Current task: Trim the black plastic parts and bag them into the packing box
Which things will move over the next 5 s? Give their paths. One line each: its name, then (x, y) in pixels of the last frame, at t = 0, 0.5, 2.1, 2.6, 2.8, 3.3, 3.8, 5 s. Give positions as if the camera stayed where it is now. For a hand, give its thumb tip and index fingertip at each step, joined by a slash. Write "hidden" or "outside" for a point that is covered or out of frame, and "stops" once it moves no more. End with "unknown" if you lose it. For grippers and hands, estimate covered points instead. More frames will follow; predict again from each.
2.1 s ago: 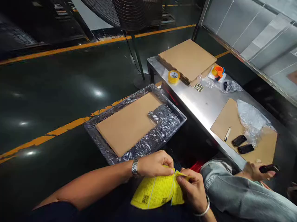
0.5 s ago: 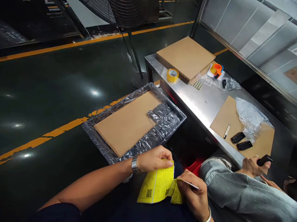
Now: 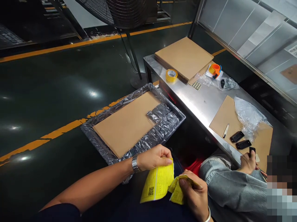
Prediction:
yellow label sheet: (158, 183) (158, 178) (186, 91) (188, 89) (188, 88) (190, 87) stops
small yellow label: hidden hidden hidden hidden hidden (209, 133) (192, 176) (61, 208)
small yellow label: (178, 190) (180, 190) hidden hidden hidden (211, 144) (202, 194) outside
left hand: (175, 164)/(170, 165) (175, 160)/(170, 162) (188, 86)/(187, 87) unknown

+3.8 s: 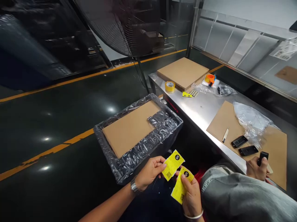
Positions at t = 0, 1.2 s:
small yellow label: (172, 165) (59, 185)
small yellow label: (181, 185) (55, 203)
left hand: (169, 164)/(168, 167) (50, 190)/(59, 190)
right hand: (182, 174)/(183, 168) (60, 186)/(62, 190)

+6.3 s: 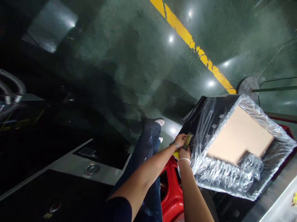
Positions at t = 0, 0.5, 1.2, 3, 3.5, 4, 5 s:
small yellow label: (176, 154) (170, 163) outside outside outside outside outside
left hand: (188, 138)/(187, 136) (187, 139)/(187, 138) outside outside outside outside outside
right hand: (179, 145)/(180, 144) (176, 153)/(180, 149) outside outside outside unknown

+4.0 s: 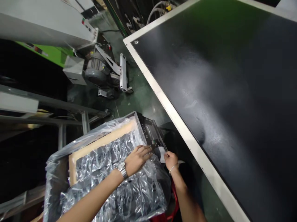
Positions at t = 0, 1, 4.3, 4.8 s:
small yellow label: (155, 167) (159, 153) hidden hidden

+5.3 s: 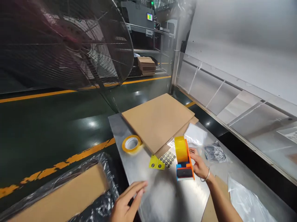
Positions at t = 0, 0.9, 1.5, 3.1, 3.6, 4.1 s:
orange and blue tape dispenser: (184, 158) outside outside outside outside outside
right hand: (184, 165)/(182, 159) outside outside unknown

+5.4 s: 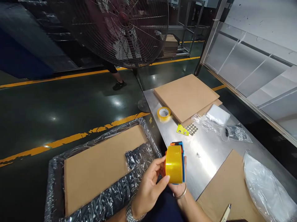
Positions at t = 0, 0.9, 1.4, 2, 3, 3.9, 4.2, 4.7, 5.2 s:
orange and blue tape dispenser: (175, 163) (179, 170) (180, 173) (181, 173) (171, 162) (169, 161) (168, 160) (165, 160) (163, 162)
left hand: (168, 175)/(167, 158) (170, 190)/(174, 182) (164, 188)/(170, 187) (159, 180)/(168, 171) (167, 167)/(163, 152) (167, 171)/(159, 148) (164, 166)/(158, 148) (160, 161)/(158, 149) (158, 158)/(156, 149)
right hand: (184, 157)/(172, 154) (184, 158)/(177, 148) (190, 165)/(181, 149) (190, 175)/(184, 151) (178, 161)/(172, 157) (174, 159)/(169, 157) (174, 159)/(167, 158) (171, 160)/(165, 158) (169, 162)/(162, 162)

